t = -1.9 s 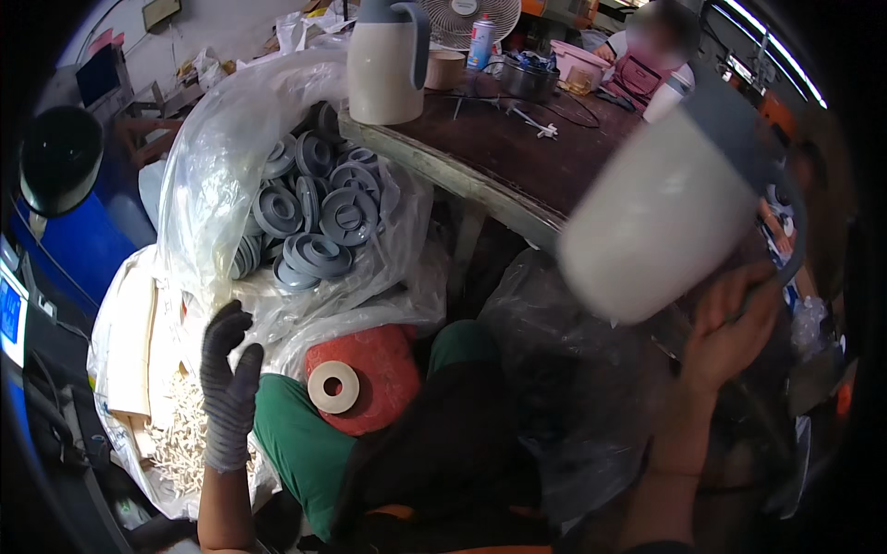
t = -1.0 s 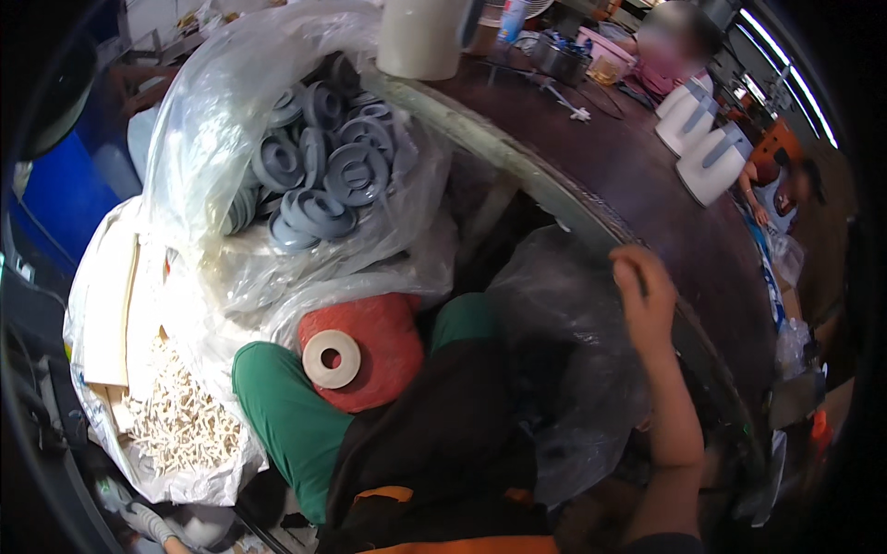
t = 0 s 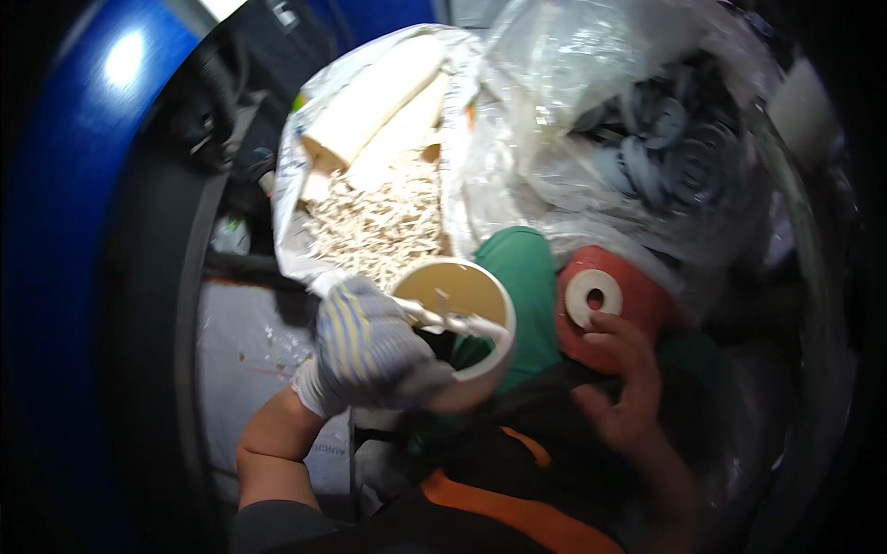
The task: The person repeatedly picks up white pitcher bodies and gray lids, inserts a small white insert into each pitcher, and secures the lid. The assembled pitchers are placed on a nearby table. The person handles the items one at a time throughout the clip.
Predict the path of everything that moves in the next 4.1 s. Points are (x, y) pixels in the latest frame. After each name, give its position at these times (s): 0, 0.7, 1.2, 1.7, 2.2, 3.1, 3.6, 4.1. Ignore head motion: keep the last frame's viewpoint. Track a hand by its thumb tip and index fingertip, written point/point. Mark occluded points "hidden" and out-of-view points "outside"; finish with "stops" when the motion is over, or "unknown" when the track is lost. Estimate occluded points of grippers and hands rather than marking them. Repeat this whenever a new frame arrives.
white pitcher body: (455, 332) (545, 433) (563, 418) (543, 406) (585, 420) (581, 425) (583, 426) (598, 426)
gray pitcher lid with handle: hidden hidden hidden hidden hidden (673, 455) (680, 374) (648, 351)
small white plastic stick: (450, 321) (590, 352) hidden hidden hidden hidden hidden hidden
left hand: (438, 361)/(415, 359) (570, 426)/(588, 394) (431, 217)/(426, 226) (573, 344)/(587, 336) (600, 355)/(612, 342) (626, 374)/(643, 362) (621, 362)/(639, 358) (644, 319)/(649, 344)
right hand: (573, 389)/(591, 340) (594, 421)/(609, 394) (607, 437)/(620, 422) (697, 406)/(696, 397) (622, 422)/(622, 423) (713, 430)/(754, 395) (732, 390)/(718, 371) (697, 376)/(685, 363)

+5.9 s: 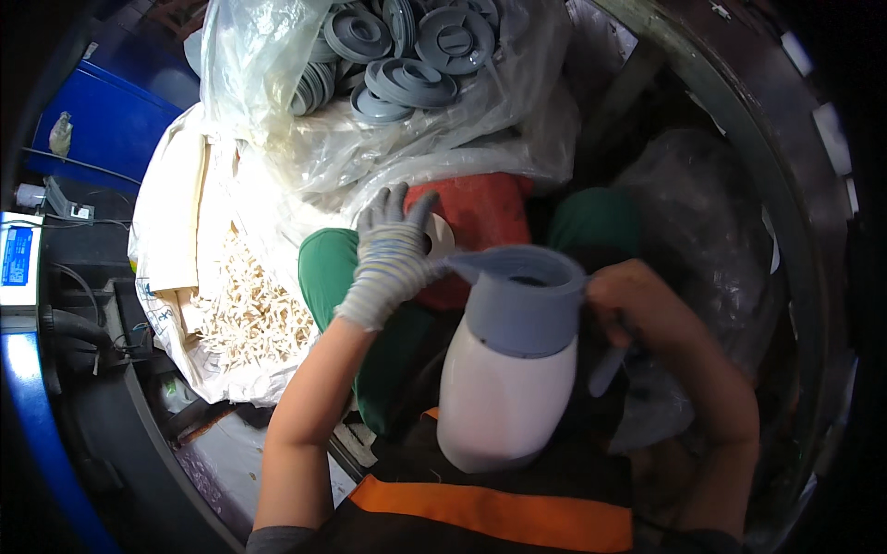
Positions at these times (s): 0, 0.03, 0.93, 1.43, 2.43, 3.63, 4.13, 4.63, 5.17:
white pitcher body: (504, 395) (510, 389) (450, 252) (456, 264) (393, 279) (362, 264) (381, 284) (648, 204) hidden
gray pitcher lid with handle: (524, 298) (535, 286) (472, 206) (483, 219) (264, 232) (270, 276) (197, 302) outside hidden
round gray base cap: (455, 40) (455, 40) (455, 40) (455, 40) (455, 40) (457, 229) (501, 273) hidden hidden
roll of tape: (428, 242) (429, 245) (442, 153) (455, 176) hidden hidden hidden (413, 249) (413, 249)
left hand: (452, 245)/(429, 194) (448, 249)/(425, 198) (470, 192)/(458, 61) (469, 200)/(468, 92) (296, 252)/(317, 244) (264, 267)/(298, 253) (233, 316)/(260, 283) (248, 199)/(273, 163) (391, 264)/(400, 243)
right hand: (590, 283)/(610, 320) (604, 269)/(620, 308) (503, 263)/(517, 228) (505, 264)/(516, 238) (444, 90)/(446, 75) (463, 274)/(457, 172) (475, 227)/(455, 249) (747, 289)/(726, 227) (816, 159)/(822, 156)

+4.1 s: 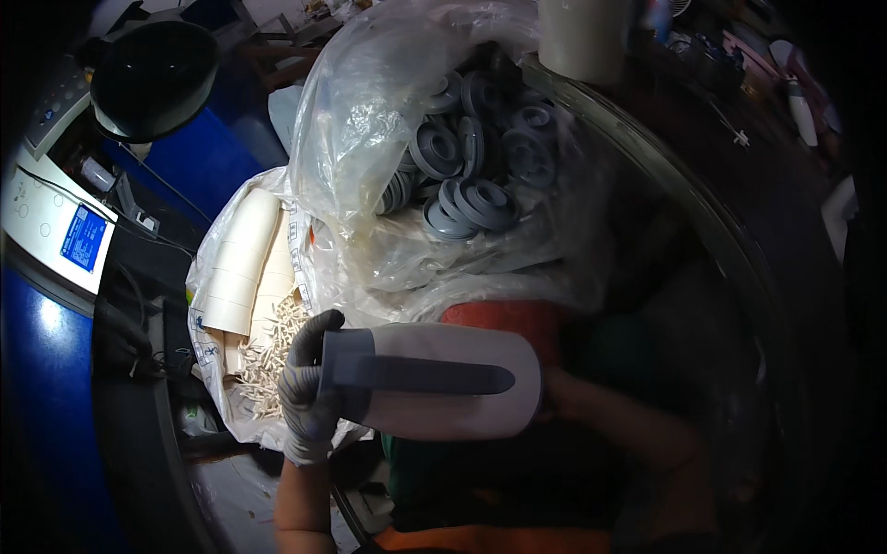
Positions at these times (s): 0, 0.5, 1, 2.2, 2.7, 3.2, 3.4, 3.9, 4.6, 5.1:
white pitcher body: (450, 382) (637, 358) (833, 223) stops
gray pitcher lid with handle: (346, 375) (643, 225) hidden hidden hidden hidden hidden hidden hidden hidden
white pitcher body: hidden hidden hidden (201, 481) (280, 456) (262, 475) (285, 493) (393, 451) (460, 493) (448, 495)
small white plastic stick: hidden hidden hidden hidden hidden (271, 488) (281, 497) (340, 480) (472, 421) (427, 427)
left hand: (340, 383)/(361, 363) (379, 306)/(398, 281) (460, 369)/(469, 353) (293, 411)/(284, 406) (321, 473)/(282, 460) (242, 471)/(242, 461) (256, 474)/(261, 453) (336, 388)/(348, 364) (457, 463)/(465, 429) (438, 453)/(423, 453)
right hand: (524, 346)/(504, 360) (704, 405)/(700, 364) (814, 272)/(822, 266) unknown

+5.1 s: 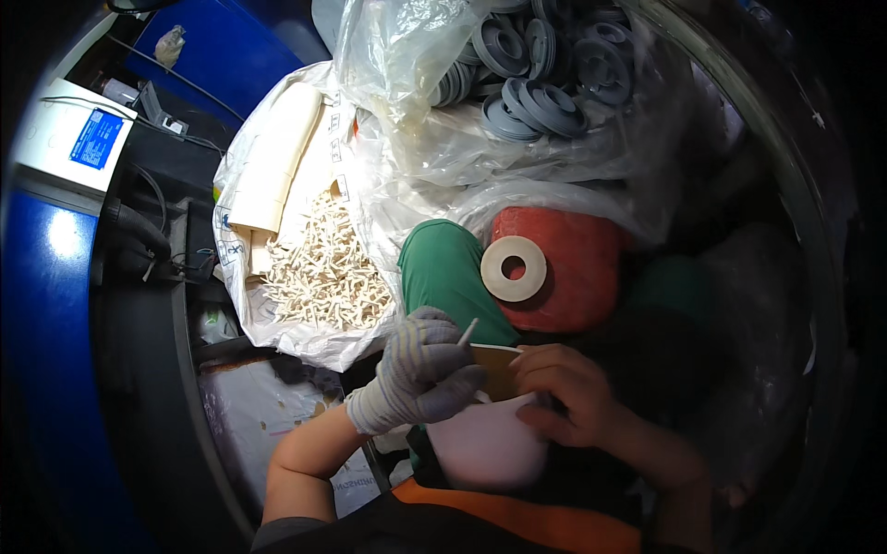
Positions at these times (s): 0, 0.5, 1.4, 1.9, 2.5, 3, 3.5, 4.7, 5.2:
white pitcher body: (489, 434) (496, 443) (521, 396) (607, 382) (568, 390) (535, 380) (559, 390) (576, 409) (682, 315)
gray pitcher lid with handle: hidden hidden hidden hidden (722, 314) (565, 303) (561, 324) (553, 337) (688, 250)
small white plastic stick: (467, 339) (501, 355) hidden hidden hidden hidden hidden hidden hidden
left hand: (475, 373)/(458, 372) (496, 393)/(476, 384) (480, 329)/(501, 323) (557, 313)/(561, 308) (541, 317)/(569, 297) (506, 255)/(566, 279) (545, 337)/(564, 312) (537, 373)/(558, 325) (525, 273)/(518, 213)
right hand: (518, 413)/(525, 387) (502, 416)/(517, 395) (675, 337)/(674, 324) (632, 404)/(640, 393) (749, 368)/(755, 343) (629, 305)/(615, 290) (613, 324)/(607, 304) (603, 324)/(602, 349) (744, 289)/(730, 311)

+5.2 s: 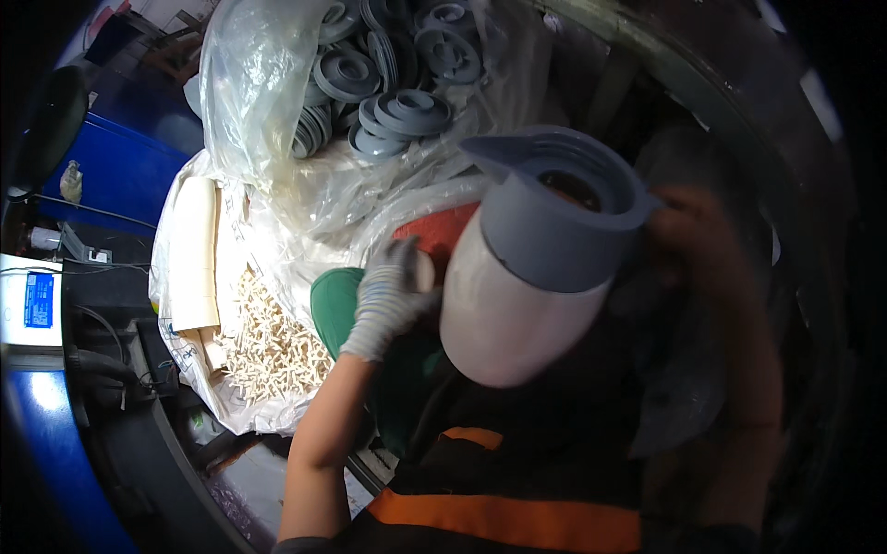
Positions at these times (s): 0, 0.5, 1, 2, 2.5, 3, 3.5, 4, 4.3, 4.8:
roll of tape: (414, 273) (430, 218) (388, 98) (401, 284) stops
white pitcher body: (516, 307) (470, 292) (491, 275) (472, 303) (357, 287) (336, 277) (338, 287) (343, 305) (356, 325) (400, 389)
gray pitcher lid with handle: (560, 205) (474, 236) (442, 231) (428, 225) (272, 288) (256, 301) (260, 322) (287, 323) (290, 327) (280, 352)
round gray base cap: (413, 109) (413, 109) (413, 109) (413, 109) (418, 108) (498, 223) (507, 230) (448, 283) (462, 305) hidden
left hand: (435, 284)/(407, 230) (455, 254)/(441, 150) (406, 175)/outside (371, 226)/(379, 202) (265, 290)/(299, 277) (249, 313)/(276, 297) (253, 326)/(278, 307) (276, 321)/(303, 304) (276, 328)/(303, 310) (278, 360)/(303, 333)
right hand: (642, 219)/(642, 246) (495, 268)/(504, 228) (525, 277)/(531, 244) (520, 241)/(529, 243) (430, 157)/(428, 139) (509, 197)/(518, 174) (510, 255)/(500, 210) (462, 325)/(444, 239) (475, 349)/(456, 278) (498, 270)/(475, 273)

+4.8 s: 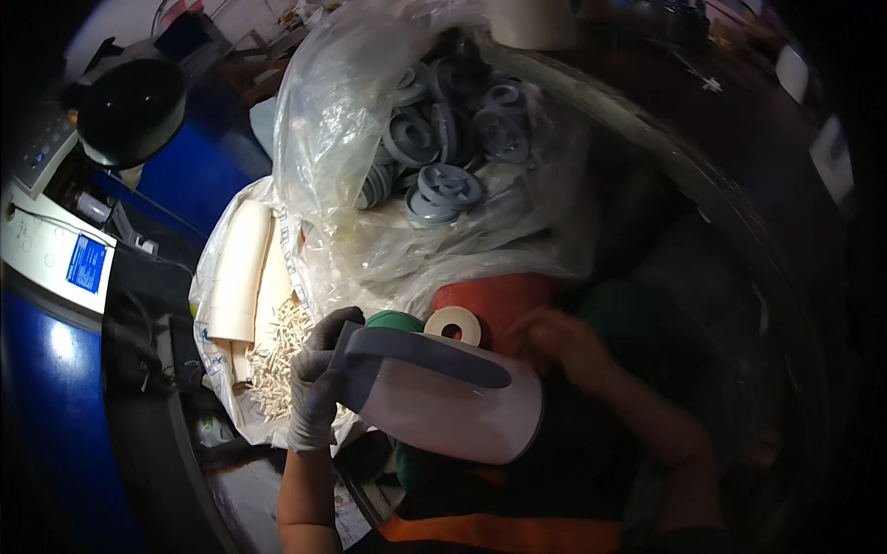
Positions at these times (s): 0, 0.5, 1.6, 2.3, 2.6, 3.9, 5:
white pitcher body: (450, 402) hidden (797, 101) (797, 101) hidden hidden hidden
white pitcher body: hidden hidden hidden hidden (210, 478) (365, 415) (456, 449)
left hand: (341, 374)/(363, 358) (381, 336)/(389, 318) (434, 337)/(444, 331) (427, 337)/(434, 335) (288, 437)/(266, 430) (314, 402)/(318, 383) (336, 394)/(340, 388)

